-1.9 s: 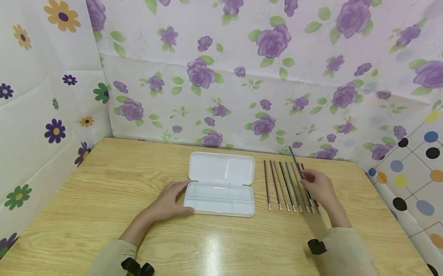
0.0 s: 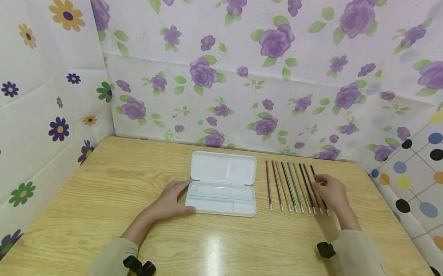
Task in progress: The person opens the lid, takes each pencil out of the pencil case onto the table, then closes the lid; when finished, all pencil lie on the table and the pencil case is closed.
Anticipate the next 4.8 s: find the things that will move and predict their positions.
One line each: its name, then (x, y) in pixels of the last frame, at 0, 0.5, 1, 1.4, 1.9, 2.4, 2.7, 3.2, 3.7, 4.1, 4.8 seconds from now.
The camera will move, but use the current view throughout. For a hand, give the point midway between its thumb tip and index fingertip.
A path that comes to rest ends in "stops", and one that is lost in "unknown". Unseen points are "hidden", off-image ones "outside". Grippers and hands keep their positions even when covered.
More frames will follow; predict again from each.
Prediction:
teal pencil: (220, 199) (220, 199) (220, 199) (220, 199) (219, 197) (221, 194) (222, 188) (242, 170) (277, 162) (305, 168) (328, 190)
right hand: (308, 178) (263, 180) (232, 192) (231, 194) (229, 193) (230, 194) (231, 191) (251, 179) (282, 174) (306, 177) (326, 195)

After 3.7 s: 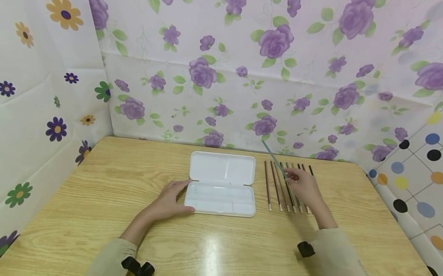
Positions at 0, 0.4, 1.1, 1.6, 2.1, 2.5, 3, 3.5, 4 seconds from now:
teal pencil: (276, 163) (304, 168) (327, 190) stops
right hand: (281, 174) (305, 178) (325, 195) (323, 194) (322, 189) (289, 171) (252, 157) (249, 159) (250, 180)

